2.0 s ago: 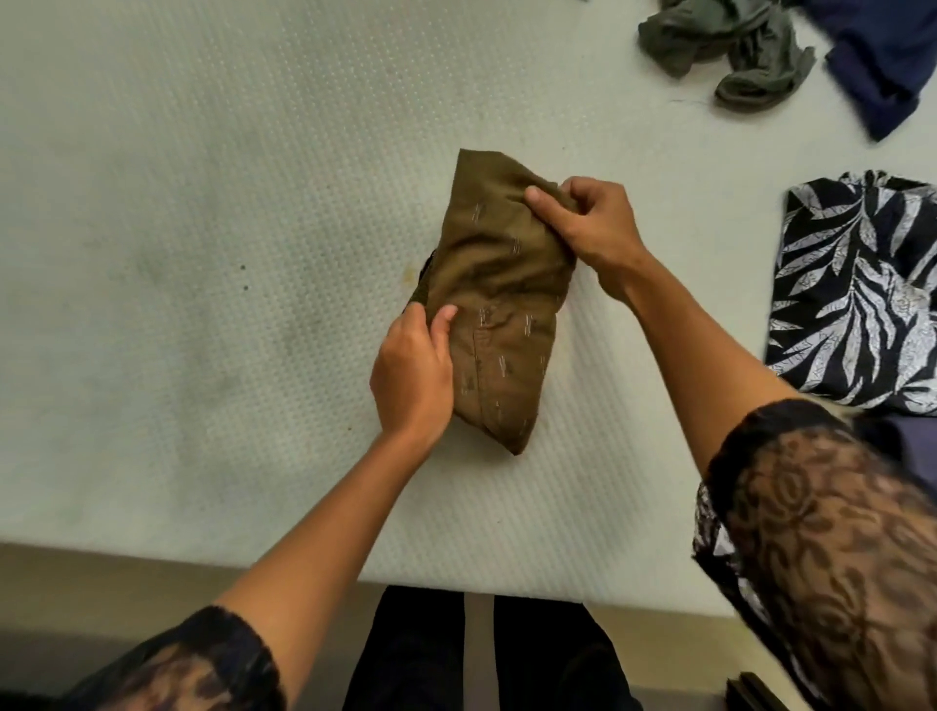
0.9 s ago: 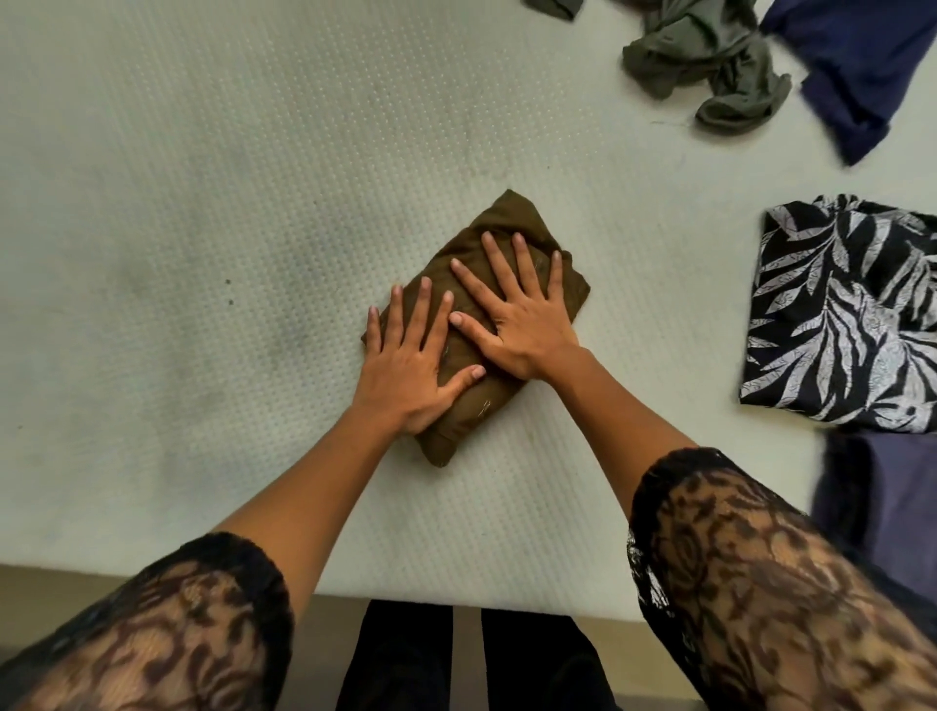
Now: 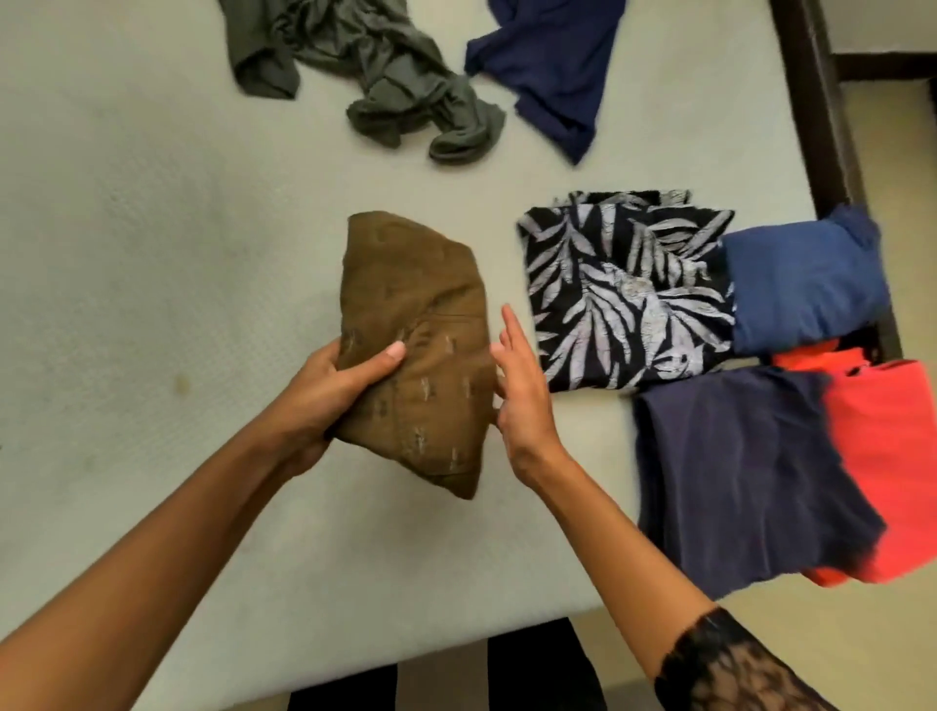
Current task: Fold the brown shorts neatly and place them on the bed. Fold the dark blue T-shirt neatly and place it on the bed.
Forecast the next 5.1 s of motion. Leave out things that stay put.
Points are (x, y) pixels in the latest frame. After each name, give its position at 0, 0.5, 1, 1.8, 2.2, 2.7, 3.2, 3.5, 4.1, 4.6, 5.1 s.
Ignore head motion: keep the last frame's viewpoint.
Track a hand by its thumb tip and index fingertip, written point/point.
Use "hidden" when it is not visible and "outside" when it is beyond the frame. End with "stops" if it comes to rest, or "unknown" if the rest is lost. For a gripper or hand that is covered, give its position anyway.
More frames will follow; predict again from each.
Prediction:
brown shorts: (416, 352) (874, 72) (830, 113) (814, 121) (814, 121) (814, 121) hidden hidden hidden hidden hidden
dark blue T-shirt: (556, 62) (556, 62) (556, 62) (556, 62) outside hidden hidden hidden hidden hidden hidden
left hand: (414, 343)/(409, 333) (817, 117)/(777, 97) (753, 180)/(748, 121) (575, 167)/(539, 66) (667, 3)/outside unknown
right hand: (483, 341)/(500, 298) (849, 83)/(893, 18) (762, 163)/(787, 124) (573, 126)/(553, 88) outside unknown

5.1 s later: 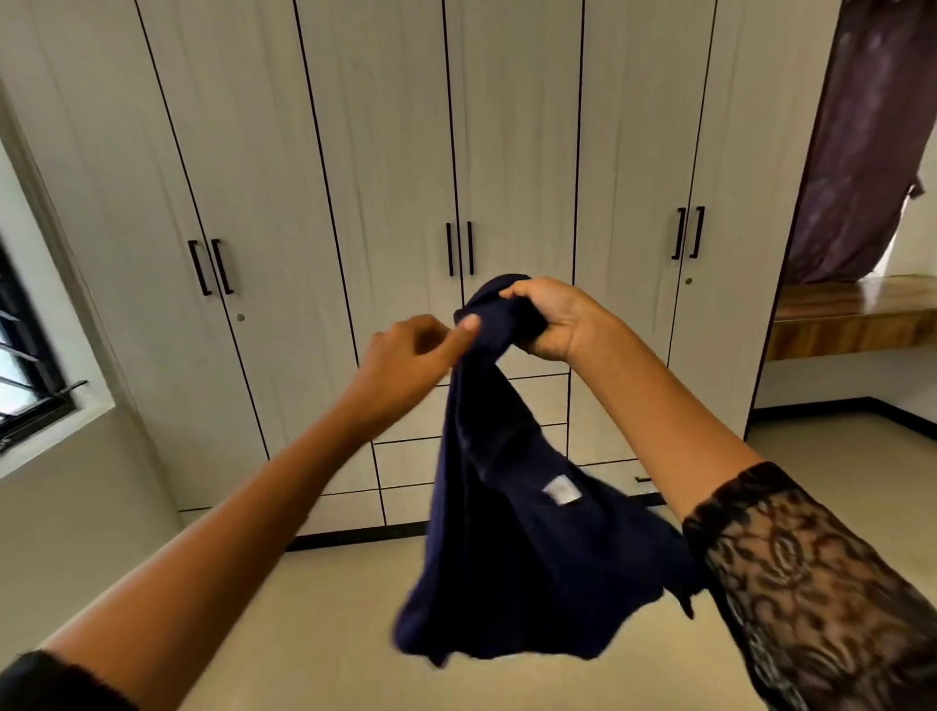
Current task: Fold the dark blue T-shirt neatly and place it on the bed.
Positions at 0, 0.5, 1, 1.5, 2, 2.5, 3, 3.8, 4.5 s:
dark blue T-shirt: (524, 528) (526, 497) (465, 496) (535, 452) (587, 490) (554, 470) (517, 486) (530, 488) (509, 469)
left hand: (487, 324)/(464, 343) (413, 364)/(433, 354) (474, 322)/(505, 317) (482, 473)/(463, 447) (377, 383)/(396, 388) (380, 321)/(391, 335) (473, 321)/(482, 328) (524, 337)/(517, 325) (532, 269)/(511, 263)
right hand: (499, 299)/(489, 296) (592, 299)/(602, 290) (478, 357)/(481, 340) (531, 222)/(553, 238) (643, 238)/(677, 253) (630, 283)/(646, 288) (518, 307)/(516, 327) (523, 378)/(545, 337) (519, 444)/(538, 437)

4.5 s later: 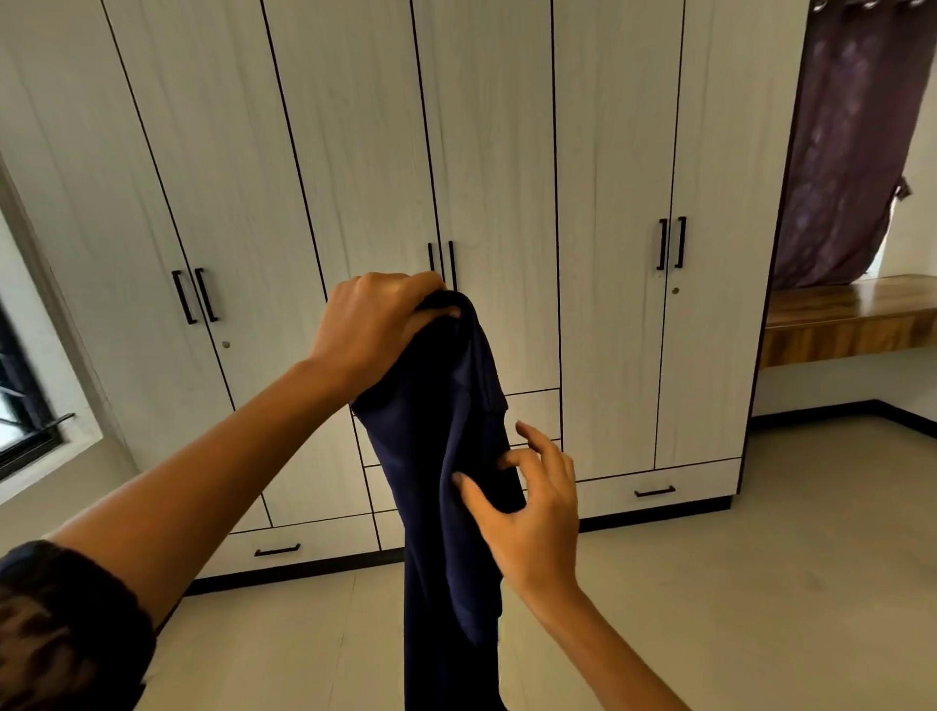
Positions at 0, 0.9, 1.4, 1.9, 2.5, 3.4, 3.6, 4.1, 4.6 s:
dark blue T-shirt: (444, 506) (446, 494) (433, 495) (415, 498) outside hidden hidden hidden hidden
left hand: (457, 297)/(444, 290) (454, 288)/(431, 296) (379, 335)/(380, 339) (327, 380)/(317, 366) outside unknown
right hand: (457, 478)/(483, 468) (475, 497)/(481, 487) (553, 446)/(543, 442) (520, 393)/(508, 384) outside/(233, 658) unknown

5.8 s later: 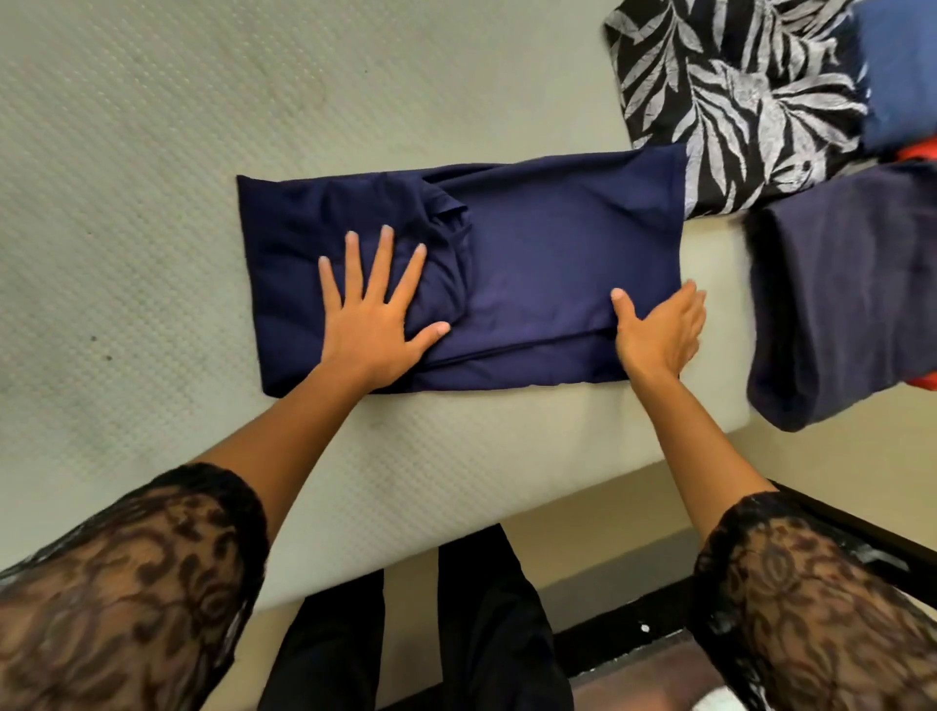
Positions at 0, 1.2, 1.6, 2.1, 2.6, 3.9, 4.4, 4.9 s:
dark blue T-shirt: (468, 276) (416, 271) (407, 278) (400, 274) (305, 260) (275, 306) (542, 265) (829, 319)
left hand: (447, 321)/(418, 241) (420, 271)/(399, 216) (480, 354)/(453, 260) (449, 346)/(408, 288) (235, 294)/(214, 257) (288, 325)/(272, 321) (449, 272)/(496, 225) (713, 260)/(758, 258)
right hand: (620, 288)/(692, 282) (421, 383)/(419, 323) (504, 404)/(522, 395) (494, 308)/(534, 264) (234, 301)/(280, 212) (284, 271)/(190, 263) (592, 294)/(595, 273) (751, 430)/(742, 374)

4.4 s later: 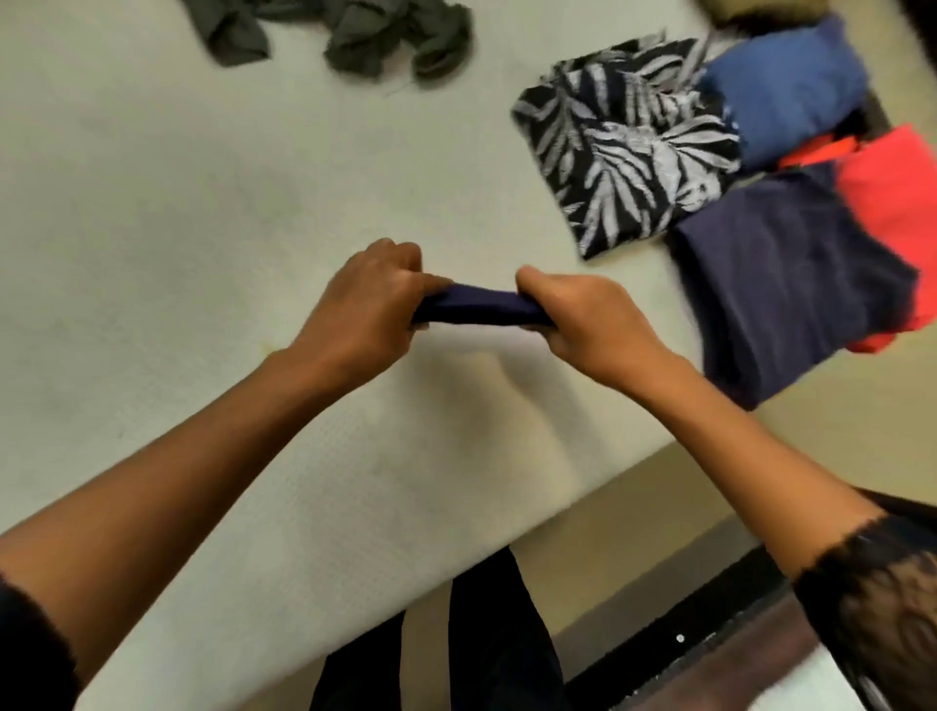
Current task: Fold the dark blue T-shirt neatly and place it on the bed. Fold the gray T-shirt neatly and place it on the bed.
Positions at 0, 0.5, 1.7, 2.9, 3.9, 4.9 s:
dark blue T-shirt: (480, 305) (678, 310) (610, 357) (622, 328) stops
gray printed T-shirt: (344, 29) (344, 29) (344, 29) (344, 29) outside hidden
left hand: (414, 323)/(444, 280) (634, 276)/(673, 268) (571, 345)/(596, 321) (391, 156)/(395, 16) (419, 153)/(441, 147) unknown
right hand: (534, 320)/(531, 303) (703, 413)/(686, 366) (620, 434)/(625, 403) (392, 188)/(427, 68) (418, 141)/(469, 75) unknown

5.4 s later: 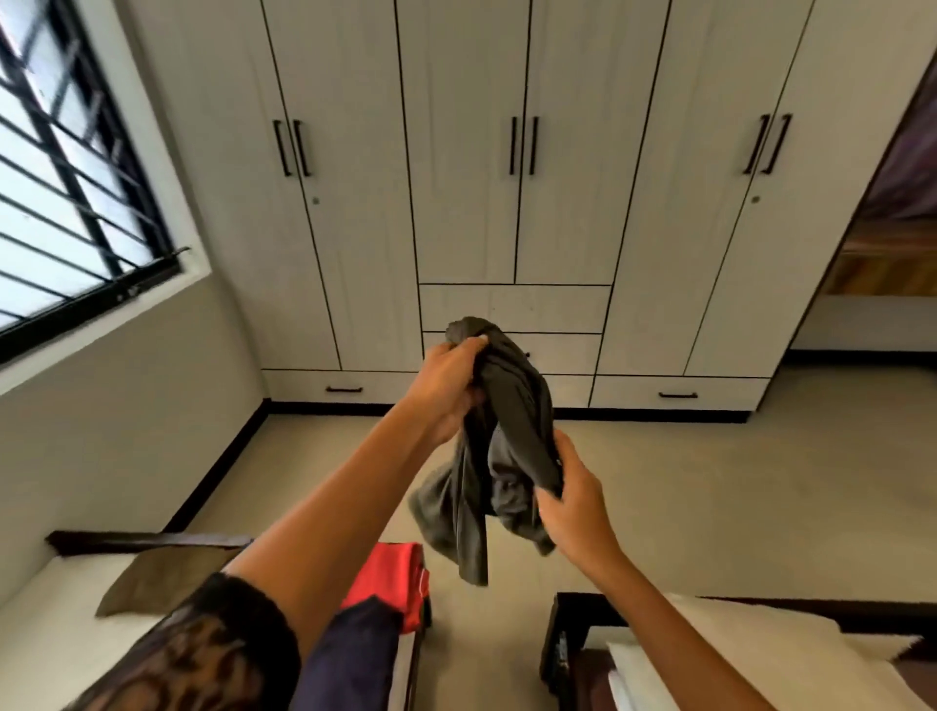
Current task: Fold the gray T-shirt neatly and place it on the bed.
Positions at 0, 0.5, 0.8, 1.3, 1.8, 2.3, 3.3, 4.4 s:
gray printed T-shirt: (495, 447) (519, 465) (504, 449) (485, 422) (516, 388) (439, 369) (393, 346) (468, 360)
left hand: (490, 339)/(501, 343) (492, 355)/(497, 331) (471, 285)/(494, 296) (518, 282)/(492, 188) (487, 167)/(495, 188) (439, 74)/(443, 102) (374, 26)/(380, 46) (350, 186)/(303, 192)
right hand: (522, 473)/(534, 424) (515, 326)/(493, 339) (503, 326)/(500, 300) (553, 245)/(531, 236) (523, 256)/(530, 239) (505, 379)/(499, 344) (432, 332)/(446, 327) (593, 231)/(617, 194)

